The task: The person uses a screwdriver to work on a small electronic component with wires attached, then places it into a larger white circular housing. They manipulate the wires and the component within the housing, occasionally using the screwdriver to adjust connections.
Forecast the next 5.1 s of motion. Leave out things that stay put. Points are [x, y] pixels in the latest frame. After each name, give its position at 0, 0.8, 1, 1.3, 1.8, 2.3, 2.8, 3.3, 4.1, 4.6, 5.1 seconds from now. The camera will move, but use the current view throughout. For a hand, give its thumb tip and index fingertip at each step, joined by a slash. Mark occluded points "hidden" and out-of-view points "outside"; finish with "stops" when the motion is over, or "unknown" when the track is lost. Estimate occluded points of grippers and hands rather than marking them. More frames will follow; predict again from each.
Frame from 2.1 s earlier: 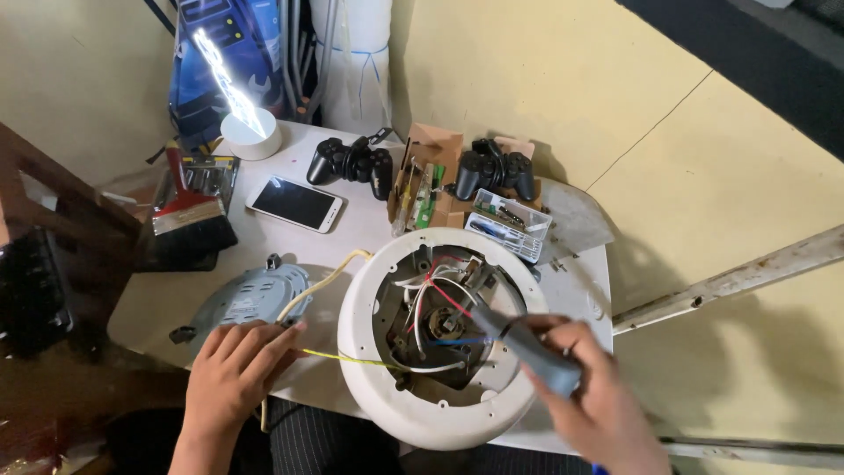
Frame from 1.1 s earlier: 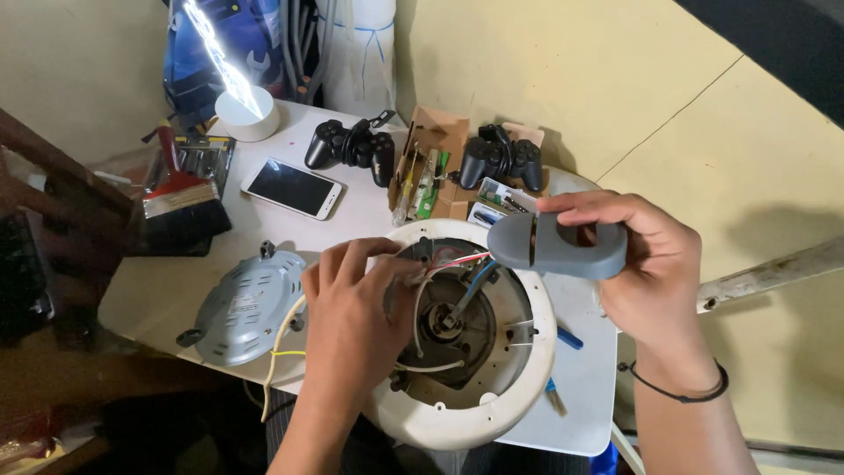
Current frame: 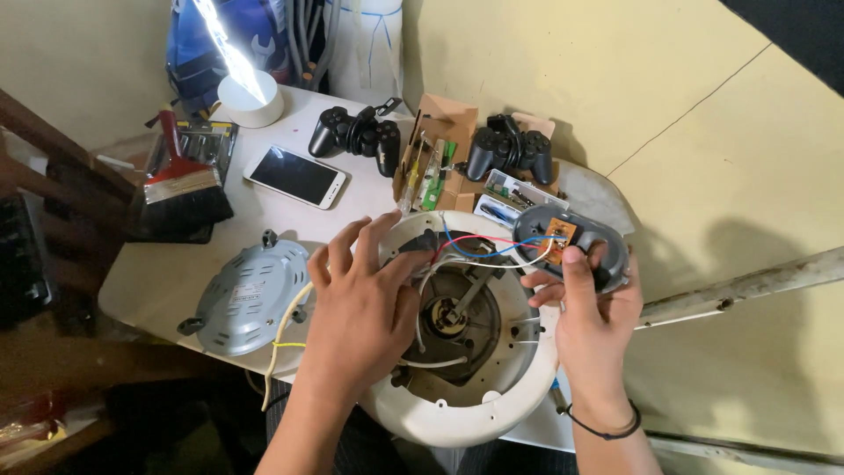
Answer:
gray plastic control panel with wired circuit board: [571, 247] [584, 247] [579, 248] [588, 244] [587, 250] [586, 252] [582, 258] [561, 246] [500, 295] [486, 309] [476, 338]
white circular appliance housing: [451, 327] [451, 327] [451, 327] [451, 327] [451, 327] [451, 327] [451, 327] [451, 327] [451, 327] [443, 333] [430, 354]
left hand: [413, 287]/[427, 261] [409, 284]/[425, 263] [394, 275]/[419, 258] [369, 294]/[395, 283] [368, 357]/[383, 312] [401, 344]/[386, 321] [407, 289]/[399, 295] [462, 289]/[452, 301] [488, 333]/[476, 269] [475, 352]/[476, 296] [451, 372]/[473, 321]
right hand: [572, 254]/[589, 267] [588, 252]/[594, 264] [580, 251]/[580, 274] [587, 248]/[587, 266] [578, 266]/[594, 261] [549, 266]/[592, 266] [540, 272]/[590, 272] [630, 255]/[573, 255] [542, 306]/[533, 278] [567, 265]/[546, 238] [581, 336]/[546, 305]

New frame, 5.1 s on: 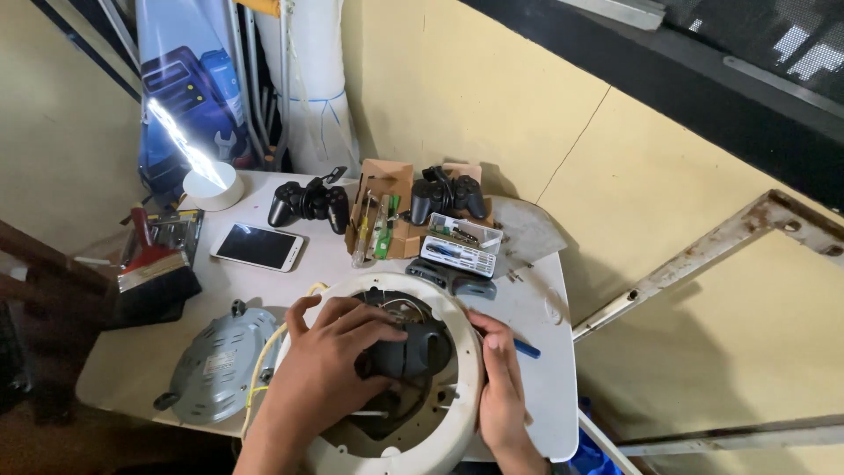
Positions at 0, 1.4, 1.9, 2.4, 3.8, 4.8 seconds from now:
gray plastic control panel with wired circuit board: [406, 352] [486, 365] [511, 358] [498, 372] [483, 364] [450, 364]
white circular appliance housing: [382, 380] [367, 407] [359, 409] stops
left hand: [390, 387]/[400, 338] [465, 392]/[471, 348] [428, 385]/[434, 356] [421, 392]/[435, 384] [429, 394]/[447, 369] [400, 381]/[398, 339]
right hand: [492, 336]/[469, 317] [506, 377]/[495, 330] [521, 347]/[494, 361] [492, 388]/[500, 335] [483, 397]/[459, 325] [456, 414]/[431, 323]

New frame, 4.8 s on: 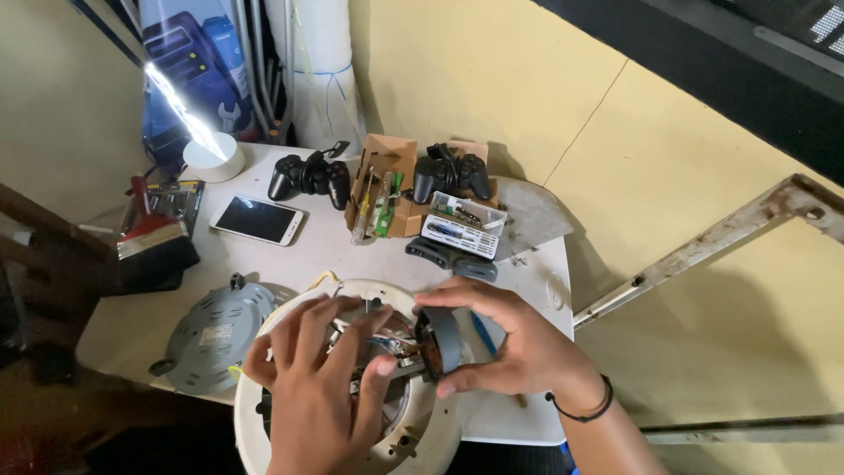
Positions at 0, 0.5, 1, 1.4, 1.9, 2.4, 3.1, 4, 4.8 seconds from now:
gray plastic control panel with wired circuit board: [439, 343] [373, 372] [390, 361] [391, 371] [381, 389] [383, 388] [382, 384] [381, 351] [480, 360]
left hand: [385, 358]/[386, 315] [360, 388]/[358, 352] [390, 370]/[374, 333] [375, 415]/[386, 336] [377, 430]/[381, 354] [378, 426]/[380, 353] [391, 422]/[365, 348] [299, 363]/[321, 331] [374, 385]/[396, 351]
right hand: [442, 394]/[421, 300] [427, 342]/[410, 292] [470, 363]/[451, 333] [474, 385]/[471, 337] [479, 388]/[468, 360] [476, 383]/[471, 356] [487, 378]/[484, 342] [370, 434]/[377, 404] [481, 389]/[476, 327]

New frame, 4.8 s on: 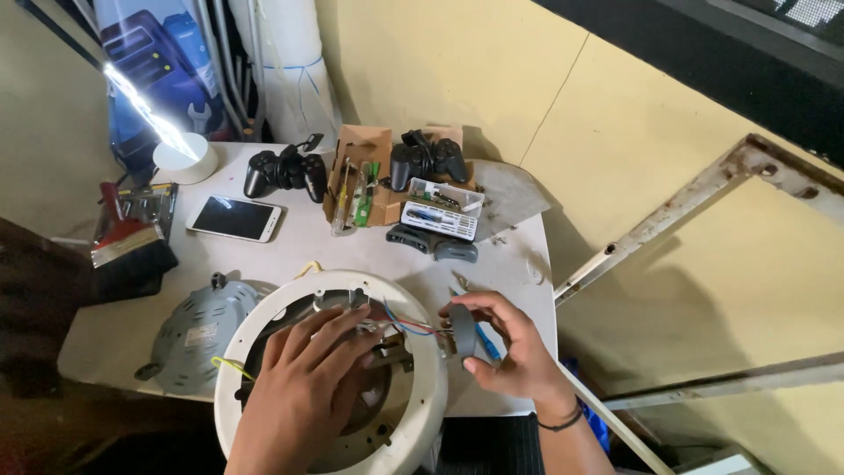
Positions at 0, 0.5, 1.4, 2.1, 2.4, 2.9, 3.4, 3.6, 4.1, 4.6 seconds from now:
gray plastic control panel with wired circuit board: [460, 331] [458, 328] [455, 326] [469, 325] [469, 317] [458, 319] [454, 327] [446, 326] [359, 308] [323, 314]
left hand: [359, 364]/[379, 330] [362, 365]/[373, 337] [368, 365]/[371, 349] [374, 361]/[379, 345] [367, 362]/[390, 329] [355, 354]/[365, 339] [385, 366]/[372, 348] [389, 352]/[395, 317] [336, 332]/[331, 277] [314, 337]/[291, 313]
right hand: [462, 358]/[455, 301] [470, 350]/[453, 301] [460, 345]/[447, 295] [478, 341]/[471, 290] [472, 335]/[465, 280] [462, 346]/[459, 285] [470, 345]/[456, 284] [463, 347]/[445, 278] [387, 295]/[365, 257] [327, 326]/[339, 276]

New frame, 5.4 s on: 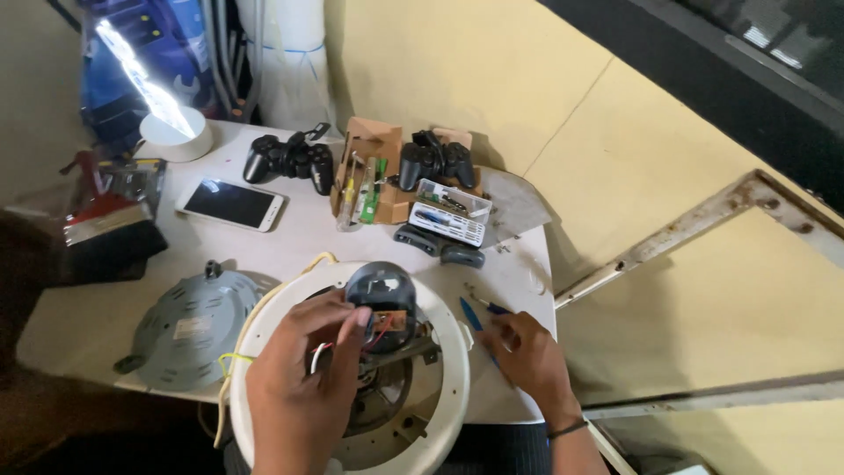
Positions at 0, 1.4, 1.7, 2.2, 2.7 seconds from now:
gray plastic control panel with wired circuit board: [380, 306] [370, 290] [353, 284] [359, 278] [361, 277]
blue-handled screwdriver: [498, 310] [465, 318] [423, 295] [417, 301] [412, 302]
left hand: [358, 321]/[351, 314] [371, 328]/[350, 283] [362, 324]/[338, 273] [362, 321]/[347, 272] [363, 320]/[346, 273]
right hand: [486, 336]/[495, 326] [495, 329]/[485, 306] [446, 298]/[450, 276] [436, 311]/[446, 292] [427, 315]/[438, 295]

